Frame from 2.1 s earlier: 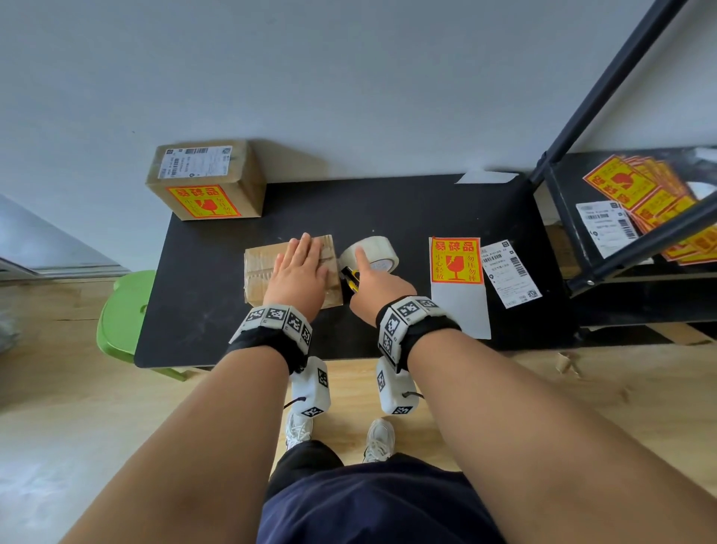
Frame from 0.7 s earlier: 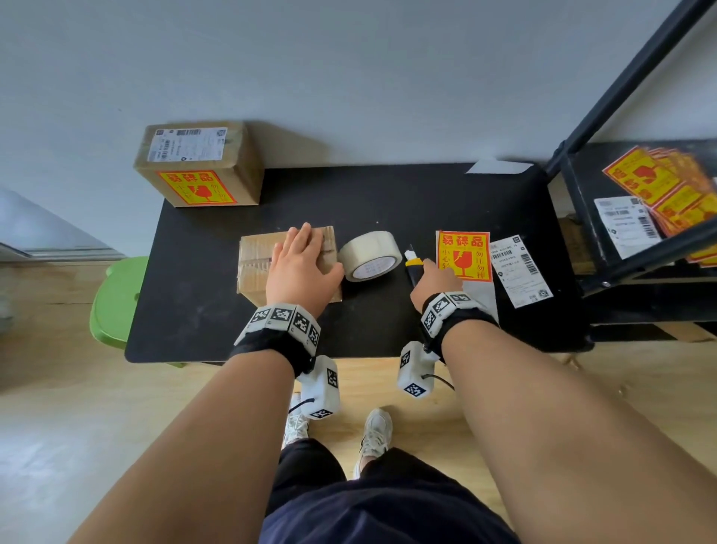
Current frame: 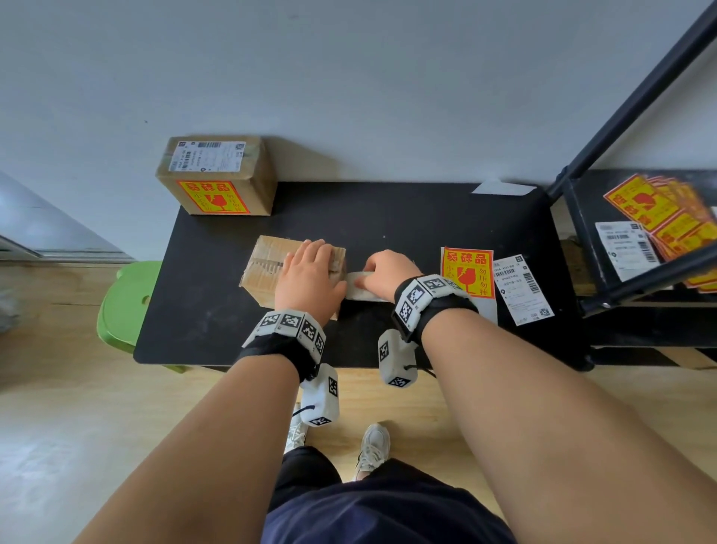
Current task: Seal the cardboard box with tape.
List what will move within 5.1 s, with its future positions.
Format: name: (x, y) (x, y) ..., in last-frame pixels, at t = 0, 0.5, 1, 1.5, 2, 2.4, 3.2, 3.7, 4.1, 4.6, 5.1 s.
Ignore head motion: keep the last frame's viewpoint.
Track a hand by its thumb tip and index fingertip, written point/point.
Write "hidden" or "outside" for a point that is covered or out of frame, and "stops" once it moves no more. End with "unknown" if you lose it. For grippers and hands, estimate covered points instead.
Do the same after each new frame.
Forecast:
roll of clear tape: (367, 286) (361, 279) (368, 279) (398, 272) (393, 265) (401, 262) (405, 273) (405, 271) (410, 268) (436, 269) (441, 285)
left hand: (341, 277)/(331, 243) (344, 282)/(333, 248) (341, 283)/(335, 246) (345, 276)/(336, 246) (361, 246)/(361, 234) (376, 248)/(382, 251) (380, 251)/(378, 247) (381, 244)/(382, 243) (381, 248)/(385, 252) (379, 250)/(384, 251) (332, 243)/(340, 235)
right hand: (362, 277)/(364, 275) (351, 277)/(359, 270) (360, 276)/(370, 266) (400, 264)/(403, 276) (401, 248)/(400, 258) (406, 248)/(406, 256) (410, 255)/(403, 252) (411, 253)/(404, 251) (414, 253)/(409, 248) (444, 280)/(438, 272) (429, 277)/(436, 283)

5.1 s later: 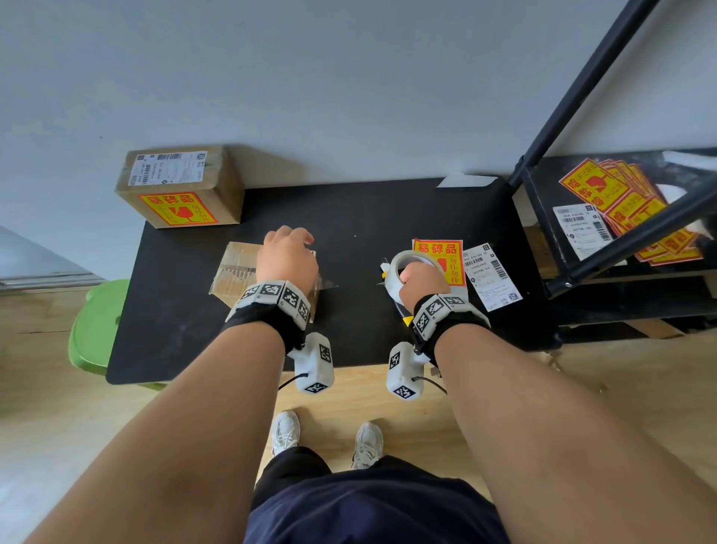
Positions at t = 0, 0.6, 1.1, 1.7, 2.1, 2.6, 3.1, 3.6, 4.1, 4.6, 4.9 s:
small plain cardboard box: (261, 279) (264, 281) (260, 279) (259, 279) (256, 278) (278, 254) (282, 254) (274, 249) stops
roll of clear tape: (411, 278) (413, 276) (413, 276) (413, 276) (413, 276) (413, 276) (412, 276) (409, 248) (387, 232) (370, 237) (382, 248)
left hand: (299, 246)/(308, 237) (290, 260)/(291, 237) (289, 264)/(288, 242) (267, 257)/(266, 234) (275, 295)/(266, 234) (307, 269)/(285, 234) (319, 272)/(297, 232) (343, 242)/(351, 232) (358, 220)/(356, 216) (342, 208)/(341, 212) (339, 213)/(351, 217)
right hand: (399, 271)/(407, 277) (334, 272)/(337, 266) (321, 276)/(319, 279) (318, 259)/(317, 286) (298, 260)/(308, 284) (351, 245)/(342, 255) (407, 292)/(405, 293) (419, 254)/(414, 242) (407, 232)/(394, 230) (372, 236)/(372, 231) (384, 242)/(385, 250)

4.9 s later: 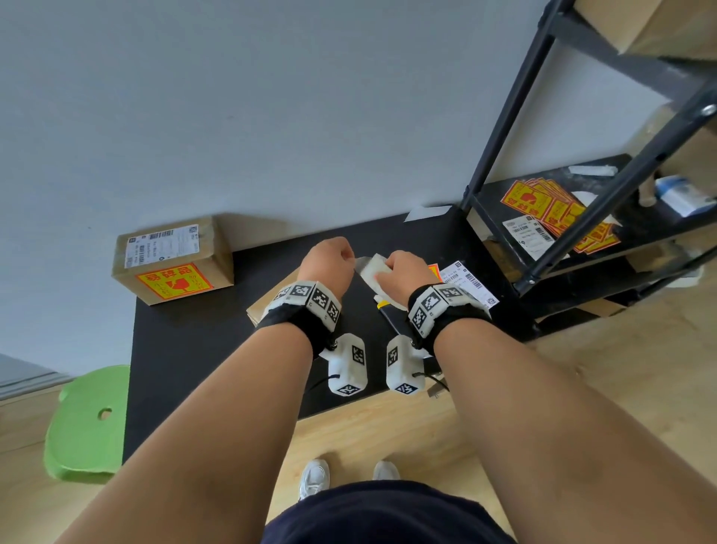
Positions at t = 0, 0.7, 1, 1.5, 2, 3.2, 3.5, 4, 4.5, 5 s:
small plain cardboard box: (280, 301) (280, 301) (280, 301) (280, 301) (280, 301) (280, 301) (280, 301) (304, 298) (310, 299) (306, 305)
roll of clear tape: (382, 279) (380, 295) (389, 306) (373, 300) (376, 312) (352, 307) (351, 304) (358, 307) (353, 296) (345, 277)
left hand: (341, 256)/(351, 258) (341, 259)/(342, 258) (342, 256)/(343, 257) (307, 243)/(305, 245) (300, 245)/(298, 247) (293, 269)/(294, 272) (293, 260)/(301, 255) (316, 269)/(311, 267) (305, 272)/(300, 273) (295, 277)/(290, 288)
right hand: (385, 274)/(387, 280) (379, 282)/(386, 293) (385, 289)/(399, 290) (370, 283)/(381, 294) (362, 284)/(389, 298) (344, 288)/(359, 303) (345, 288)/(359, 301) (355, 291)/(365, 303) (344, 291)/(359, 298) (337, 275)/(350, 265)

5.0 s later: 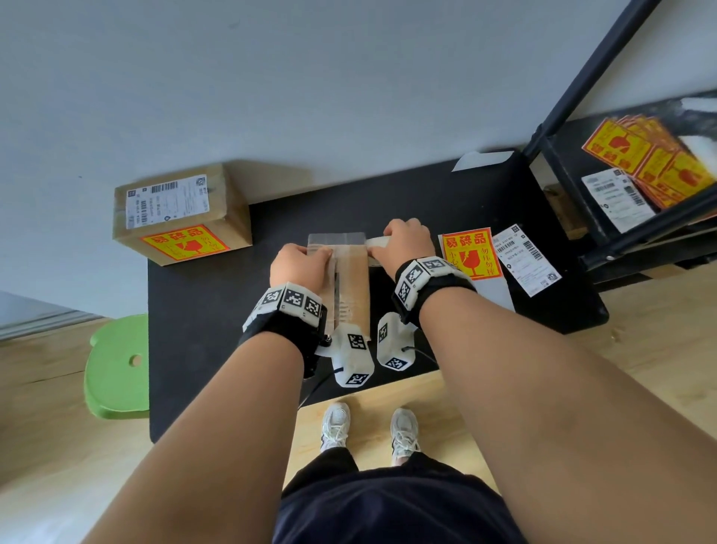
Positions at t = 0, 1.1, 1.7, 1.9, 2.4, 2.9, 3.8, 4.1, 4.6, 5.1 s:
roll of clear tape: (383, 248) (399, 249) (399, 249) (399, 249) (399, 249) (399, 249) (394, 248) (386, 258) (401, 256) (415, 258)
yellow and black utility knife: hidden (437, 286) (445, 254) (419, 266) (406, 275) (450, 262) (479, 335) stops
left hand: (324, 246)/(317, 258) (362, 263)/(367, 257) (361, 272)/(365, 252) (363, 274)/(364, 247) (359, 281)/(361, 242) (360, 280)/(364, 249) (370, 277)/(364, 254) (363, 281)/(365, 252) (367, 279)/(367, 249) (370, 281)/(371, 254)
right hand: (373, 243)/(388, 230) (439, 306)/(442, 280) (421, 255)/(424, 223) (400, 267)/(395, 232) (397, 283)/(390, 236) (437, 266)/(433, 265) (408, 224)/(405, 204) (388, 251)/(386, 229) (402, 257)/(404, 258) (418, 257)/(418, 268)

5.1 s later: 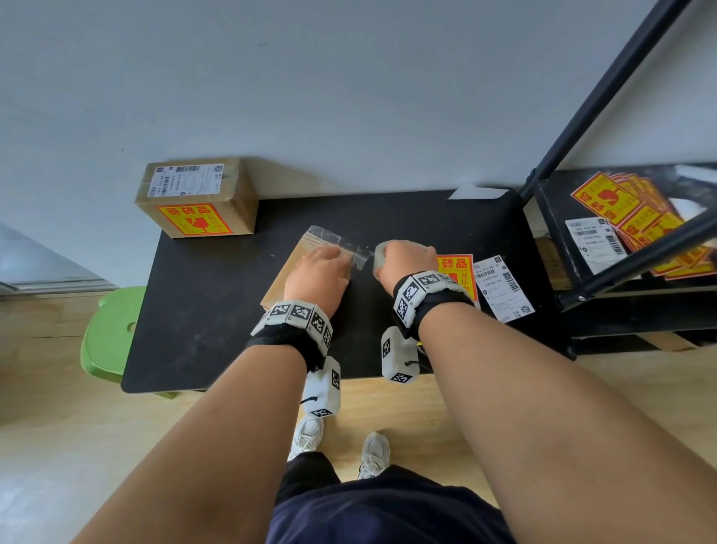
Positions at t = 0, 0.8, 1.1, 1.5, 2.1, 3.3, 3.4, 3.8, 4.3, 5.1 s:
roll of clear tape: (384, 259) (404, 275) (407, 276) (400, 278) (411, 286) (414, 282) (413, 283) (430, 282) (418, 285) (418, 281)
left hand: (342, 274)/(349, 252) (387, 258)/(384, 246) (386, 255)/(384, 246) (373, 252)/(375, 249) (387, 259)/(385, 244) (393, 258)/(396, 261) (395, 260)/(393, 263) (360, 248)/(372, 246) (307, 244)/(312, 229) (290, 260)/(294, 256)
right hand: (391, 262)/(387, 270) (412, 275)/(405, 263) (409, 276)/(402, 264) (404, 278)/(396, 266) (415, 279)/(406, 270) (415, 279)/(407, 267) (416, 283)/(406, 272) (439, 289)/(433, 294) (410, 285)/(412, 286) (337, 257)/(340, 255)

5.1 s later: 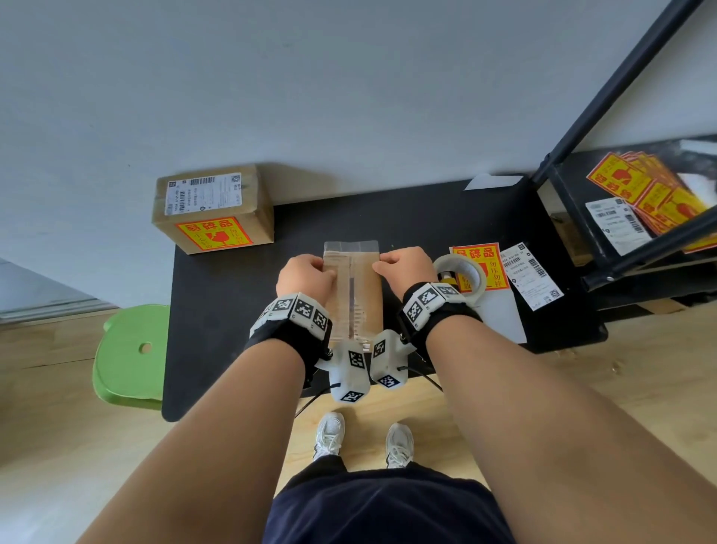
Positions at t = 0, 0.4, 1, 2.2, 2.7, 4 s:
small plain cardboard box: (353, 294) (352, 293) (353, 294) (355, 300) (354, 298) (358, 269)
left hand: (330, 269)/(333, 265) (331, 274)/(343, 263) (334, 274)/(346, 255) (333, 262)/(344, 245) (341, 265)/(341, 250) (326, 273)/(308, 270)
right hand: (378, 262)/(377, 258) (379, 266)/(370, 256) (377, 264)/(365, 253) (379, 258)/(363, 250) (378, 258)/(365, 253) (396, 264)/(400, 264)

